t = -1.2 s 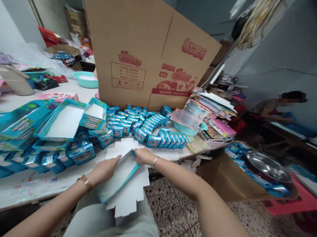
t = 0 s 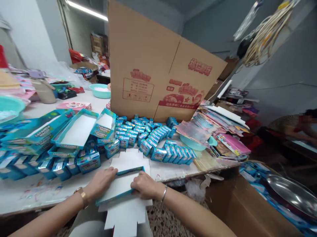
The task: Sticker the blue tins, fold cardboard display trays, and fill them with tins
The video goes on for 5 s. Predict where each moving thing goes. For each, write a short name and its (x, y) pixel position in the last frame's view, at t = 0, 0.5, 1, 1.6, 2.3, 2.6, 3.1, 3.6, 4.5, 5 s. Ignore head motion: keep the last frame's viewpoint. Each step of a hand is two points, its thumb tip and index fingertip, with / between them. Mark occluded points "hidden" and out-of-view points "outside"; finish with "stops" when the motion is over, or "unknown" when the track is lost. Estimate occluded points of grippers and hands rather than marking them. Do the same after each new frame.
blue cardboard display tray: (120, 186) (122, 124) (121, 128) stops
blue cardboard display tray: (127, 209) (127, 209) (123, 183) (126, 196) (126, 191) (126, 189) (128, 197) (120, 197) (123, 195) (125, 190)
left hand: (113, 173)/(117, 171) (106, 180)/(104, 174) (113, 182)/(112, 172) (112, 172)/(113, 162) (127, 162)/(128, 158) (124, 158)/(127, 155) (127, 158)/(130, 155) (123, 172)/(125, 163) (118, 178)/(119, 178) (115, 171)/(110, 163)
right hand: (134, 193)/(136, 190) (122, 130)/(129, 123) (141, 170)/(148, 165) (148, 171)/(148, 158) (140, 161)/(140, 158) (138, 158)/(135, 164) (129, 162)/(129, 160) unknown

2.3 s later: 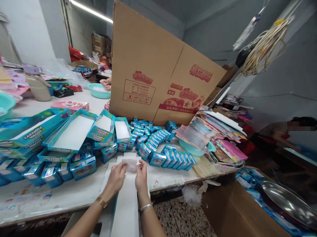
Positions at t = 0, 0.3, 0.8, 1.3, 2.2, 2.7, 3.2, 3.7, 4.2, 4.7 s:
blue cardboard display tray: (126, 201) (126, 199) (126, 206) (117, 206) (120, 203) (123, 198) (121, 207) (118, 210) (109, 200) (107, 201)
left hand: (126, 166)/(126, 161) (123, 162)/(126, 159) (126, 162)/(128, 158) (121, 178)/(122, 167) (115, 184)/(116, 183) (113, 177)/(107, 167) (116, 169)/(112, 158) (119, 167)/(122, 164) (104, 187)/(118, 171) (99, 190)/(105, 185)
right hand: (139, 165)/(139, 162) (137, 163)/(133, 168) (128, 166)/(127, 164) unknown

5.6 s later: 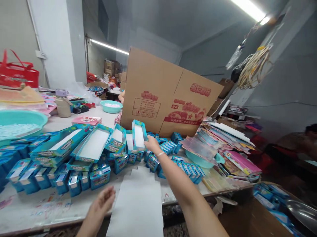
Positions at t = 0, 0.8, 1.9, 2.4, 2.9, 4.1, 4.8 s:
blue cardboard display tray: (136, 205) (140, 207) (141, 208) (141, 216) (123, 219) (134, 206) (136, 219)
left hand: (113, 194)/(111, 187) (126, 196)/(119, 186) (131, 173)/(129, 167) (132, 171)/(134, 170) (126, 190)/(133, 178) (131, 190)/(125, 178) (133, 174)/(135, 174)
right hand: (145, 142)/(146, 141) (155, 185)/(159, 181) (148, 171)/(145, 173) (138, 177)/(135, 175) (138, 186)/(140, 182) (146, 197)/(147, 173) (142, 177)/(138, 180)

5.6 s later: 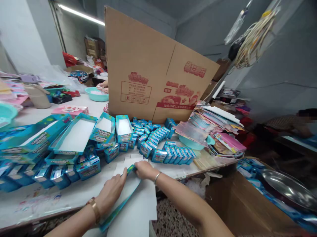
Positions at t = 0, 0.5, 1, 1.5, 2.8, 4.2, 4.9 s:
blue cardboard display tray: (121, 196) (117, 198) (132, 129) (123, 123) stops
blue cardboard display tray: (140, 211) (140, 211) (140, 211) (140, 211) (134, 184) (116, 199) (137, 190)
left hand: (116, 183)/(127, 169) (105, 188)/(113, 184) (84, 177)/(81, 170) (112, 193)/(105, 180) (130, 154)/(130, 162) (124, 183)/(126, 173) (115, 172)/(103, 160)
right hand: (138, 170)/(137, 168) (128, 175)/(126, 176) (142, 137)/(141, 137) (146, 156)/(147, 156) unknown

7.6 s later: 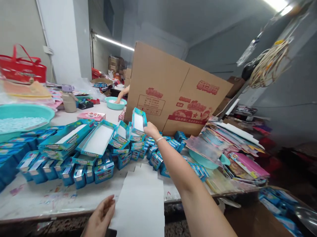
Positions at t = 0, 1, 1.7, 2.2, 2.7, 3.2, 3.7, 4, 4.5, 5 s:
blue cardboard display tray: (139, 122) (136, 128) stops
blue cardboard display tray: (140, 203) (145, 204) (146, 198) (141, 197) (139, 203) (135, 211) (135, 211) (139, 212) (140, 206) (136, 213)
left hand: (114, 203)/(113, 197) (131, 199)/(126, 186) (128, 170)/(133, 170) (136, 166)/(138, 163) (139, 176)/(139, 168) (134, 182)/(142, 174) (134, 182)/(141, 173) (136, 182)/(139, 170) (137, 182)/(141, 170) (137, 182)/(144, 173)
right hand: (143, 128)/(145, 128) (156, 187)/(161, 177) (161, 180)/(159, 172) (150, 168)/(144, 170) (141, 177)/(139, 174) (143, 180)/(143, 176) (144, 172)/(143, 173) (144, 174)/(144, 174) (145, 179)/(143, 175) unknown

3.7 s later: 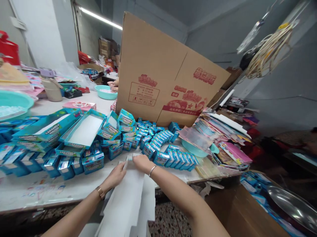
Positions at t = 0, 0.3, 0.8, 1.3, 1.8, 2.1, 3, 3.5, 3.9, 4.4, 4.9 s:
blue cardboard display tray: (123, 199) (128, 200) (129, 193) (124, 199) (121, 188) (113, 196) (141, 189) (130, 196) (131, 197) (136, 193) (134, 191)
left hand: (125, 171)/(133, 163) (127, 172)/(131, 160) (128, 171)/(133, 160) (128, 171)/(135, 162) (120, 180)/(128, 169) (116, 181)/(119, 176) (125, 179)/(117, 168) (123, 170)/(119, 163) (123, 171)/(123, 168) (125, 168)/(125, 169) (131, 159)/(126, 152)

